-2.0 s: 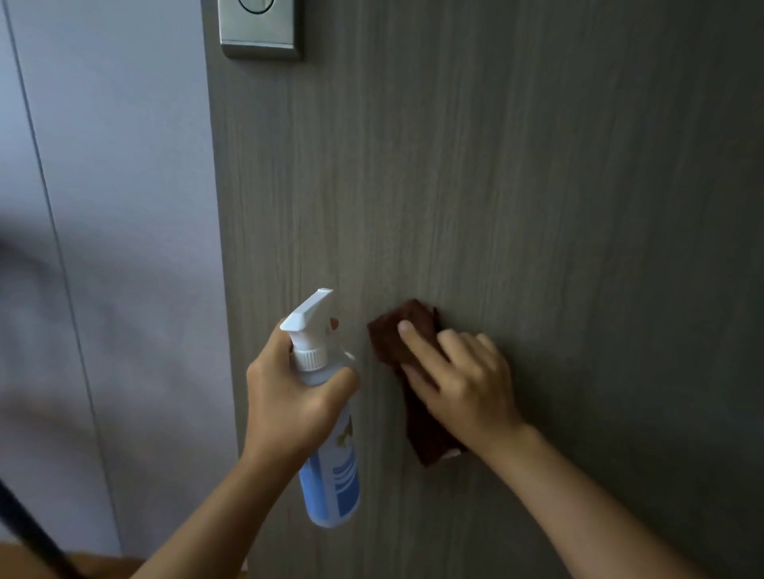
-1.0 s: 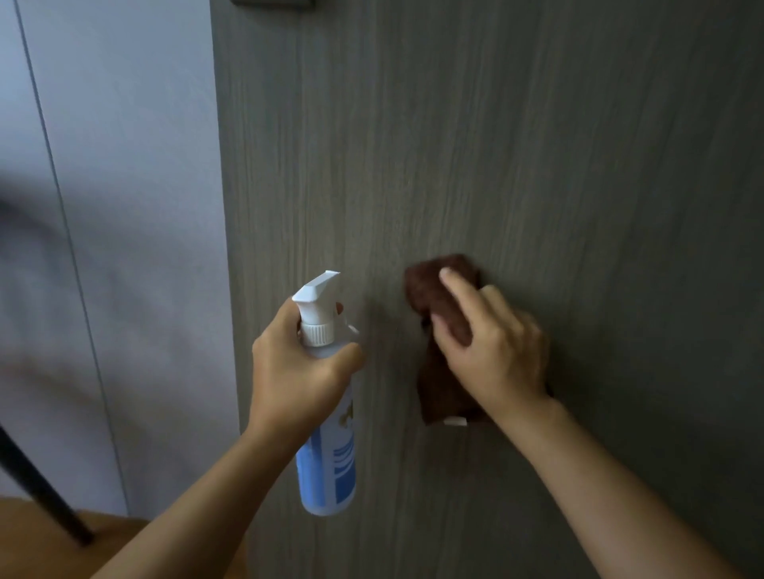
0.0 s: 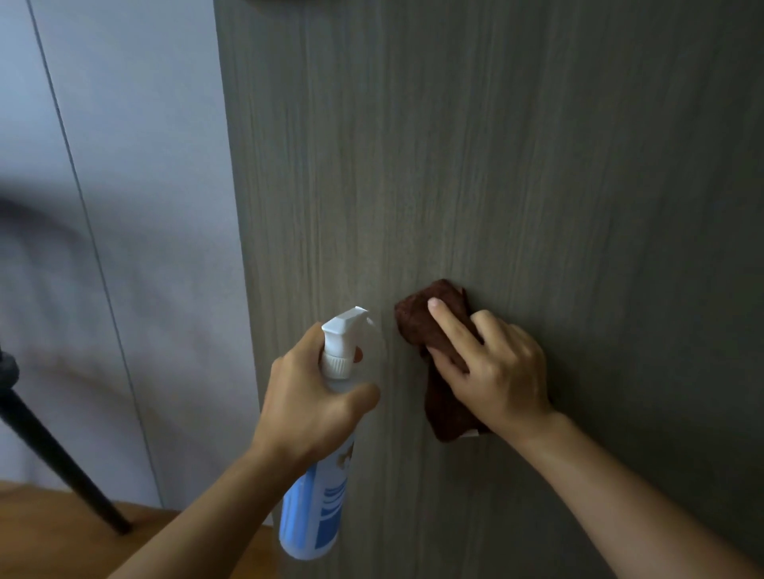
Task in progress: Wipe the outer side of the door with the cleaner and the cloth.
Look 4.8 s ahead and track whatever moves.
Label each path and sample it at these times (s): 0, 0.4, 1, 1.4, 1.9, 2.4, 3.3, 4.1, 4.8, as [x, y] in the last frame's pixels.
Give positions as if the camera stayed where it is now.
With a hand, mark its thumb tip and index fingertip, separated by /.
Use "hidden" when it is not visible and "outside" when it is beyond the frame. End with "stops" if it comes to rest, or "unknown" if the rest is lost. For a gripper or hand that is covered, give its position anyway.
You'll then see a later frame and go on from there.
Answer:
spray bottle with blue liquid: [325, 442] [315, 438] [280, 386] [269, 386] [275, 380] [297, 382] [366, 402] [371, 372] [504, 397]
brown cloth: [445, 358] [471, 323] [401, 321] [397, 372] [409, 341] [456, 324] [576, 295] [591, 357] [746, 403]
left hand: [367, 389]/[362, 354] [362, 390]/[351, 355] [312, 341]/[298, 306] [302, 336]/[282, 306] [307, 334]/[289, 300] [331, 338]/[311, 298] [395, 360]/[391, 317] [403, 331]/[388, 300] [540, 362]/[524, 318]
right hand: [438, 334]/[444, 297] [467, 296]/[489, 253] [395, 290]/[402, 251] [377, 348]/[378, 303] [389, 306]/[414, 270] [439, 284]/[469, 249] [580, 249]/[613, 223] [577, 313]/[596, 274] [719, 361]/[738, 314]

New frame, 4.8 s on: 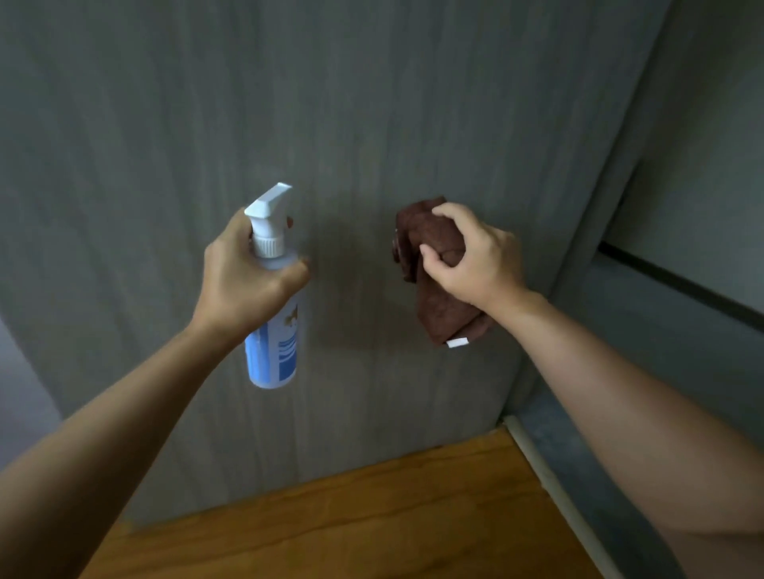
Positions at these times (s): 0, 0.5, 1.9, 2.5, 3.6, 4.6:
spray bottle with blue liquid: [273, 294] [389, 314] [100, 338] outside hidden hidden
brown cloth: [441, 271] [546, 266] [262, 279] [191, 40] hidden hidden
grey-brown wooden door: [334, 167] [334, 167] [334, 167] [334, 167] [334, 167] outside
left hand: [300, 261]/[285, 224] [418, 286]/[408, 250] [124, 290]/[97, 249] outside unknown
right hand: [426, 245]/[438, 209] [536, 238]/[556, 205] [245, 251]/[261, 206] outside unknown

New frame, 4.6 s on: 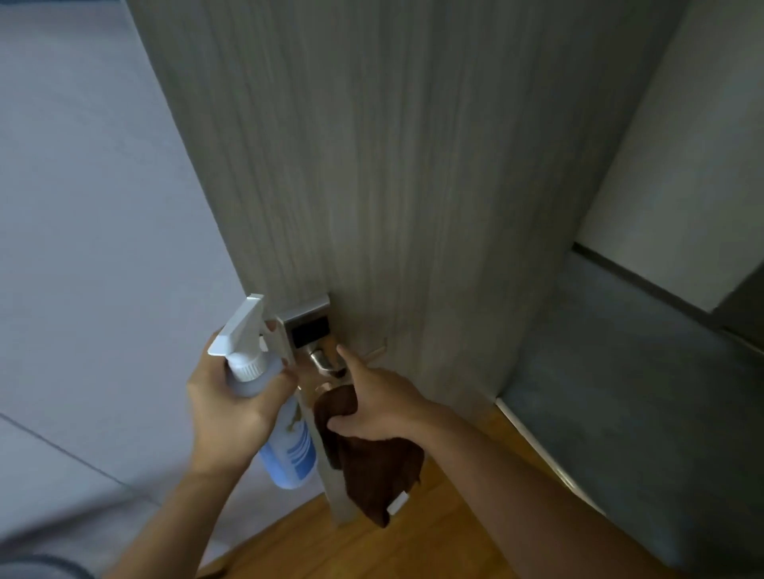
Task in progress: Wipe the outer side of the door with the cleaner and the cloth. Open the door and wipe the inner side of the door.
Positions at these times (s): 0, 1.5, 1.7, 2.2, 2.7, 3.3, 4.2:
spray bottle with blue liquid: [270, 404] outside outside outside outside outside outside
brown cloth: [369, 454] outside outside outside outside outside outside
grey-brown wooden door: [400, 209] outside outside outside outside outside outside
left hand: [289, 371]/[267, 333] outside/[588, 542] outside outside outside outside outside
right hand: [329, 424]/[339, 343] outside outside outside outside outside outside

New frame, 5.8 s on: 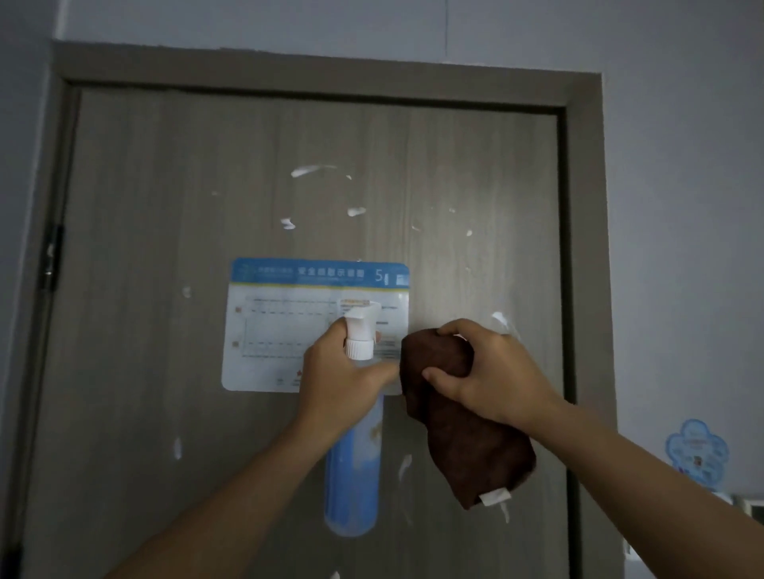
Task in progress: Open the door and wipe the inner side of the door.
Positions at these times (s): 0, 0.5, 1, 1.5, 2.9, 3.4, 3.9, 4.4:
spray bottle with blue liquid: [356, 424] [259, 341] [137, 299] [92, 272] [101, 263] [87, 261] [84, 269] [67, 254]
brown cloth: [462, 418] [400, 348] [308, 304] [258, 276] [216, 236] [233, 235] [217, 250] [184, 235]
left hand: [388, 372]/[382, 345] [301, 289]/[288, 260] [178, 244]/[161, 229] [125, 222]/[129, 212] [124, 215]/[131, 206] [110, 213]/[119, 202] [109, 218]/[110, 210] [88, 199]/[85, 193]
right hand: [424, 372]/[436, 329] [361, 308]/[370, 267] [264, 264]/[278, 224] [220, 239]/[232, 202] [195, 230]/[193, 199] [204, 212]/[197, 189] [183, 237]/[183, 198] [145, 217]/[138, 185]

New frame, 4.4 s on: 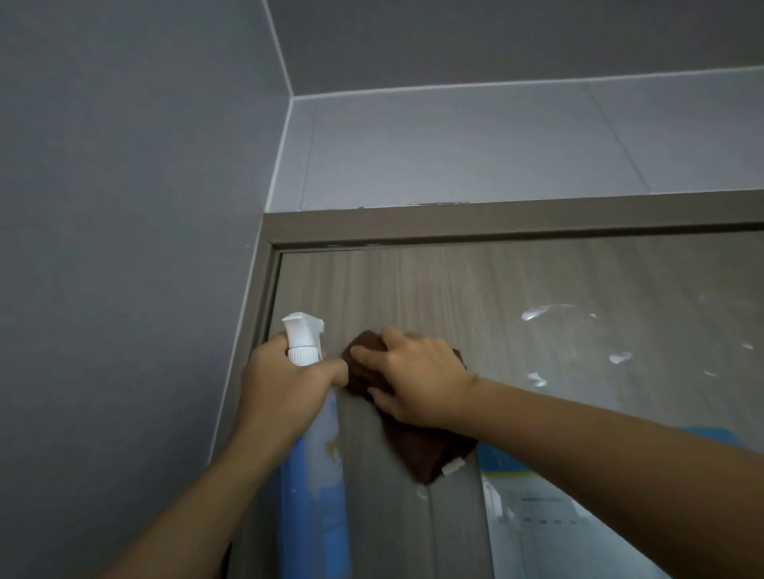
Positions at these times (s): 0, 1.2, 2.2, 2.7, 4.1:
spray bottle with blue liquid: [310, 454] [366, 453] [558, 446] [590, 440] [531, 483]
brown cloth: [412, 406] [471, 414] [696, 415] [725, 403] [674, 414]
left hand: [343, 374]/[328, 365] [401, 369]/[385, 359] [578, 367]/[554, 361] [597, 358]/[575, 356] [552, 403]/[519, 401]
right hand: [367, 386]/[356, 347] [430, 383]/[426, 348] [646, 370]/[653, 323] [675, 359]/[683, 311] [638, 386]/[626, 342]

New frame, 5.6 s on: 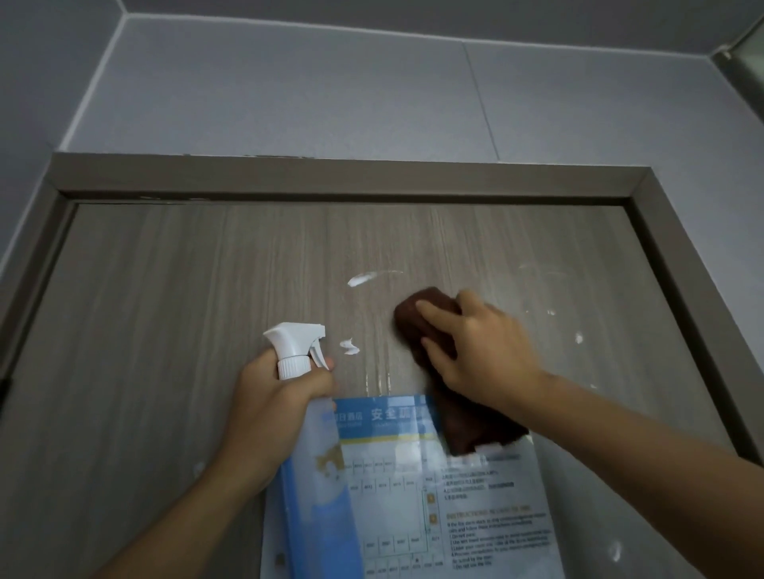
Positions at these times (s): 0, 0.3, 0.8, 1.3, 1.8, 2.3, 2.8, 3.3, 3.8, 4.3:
spray bottle with blue liquid: [314, 461] [312, 460] [314, 465] [302, 514] [308, 463] [300, 461] [293, 450] [301, 459] [301, 473] [302, 472]
brown cloth: [456, 372] [469, 324] [461, 354] [460, 378] [458, 378] [452, 354] [394, 343] [393, 377] [411, 413] [420, 407]
left hand: [331, 377]/[321, 375] [332, 378]/[320, 379] [332, 380]/[319, 376] [338, 438]/[332, 415] [332, 376]/[324, 364] [321, 374]/[309, 368] [317, 374]/[311, 372] [319, 378]/[309, 375] stops
right hand: [425, 341]/[420, 302] [439, 286]/[440, 252] [431, 315]/[426, 275] [428, 340]/[425, 295] [428, 344]/[428, 302] [424, 316]/[426, 280] [356, 316]/[346, 280] [349, 355]/[338, 323] [359, 390]/[340, 353] [370, 382]/[349, 350]

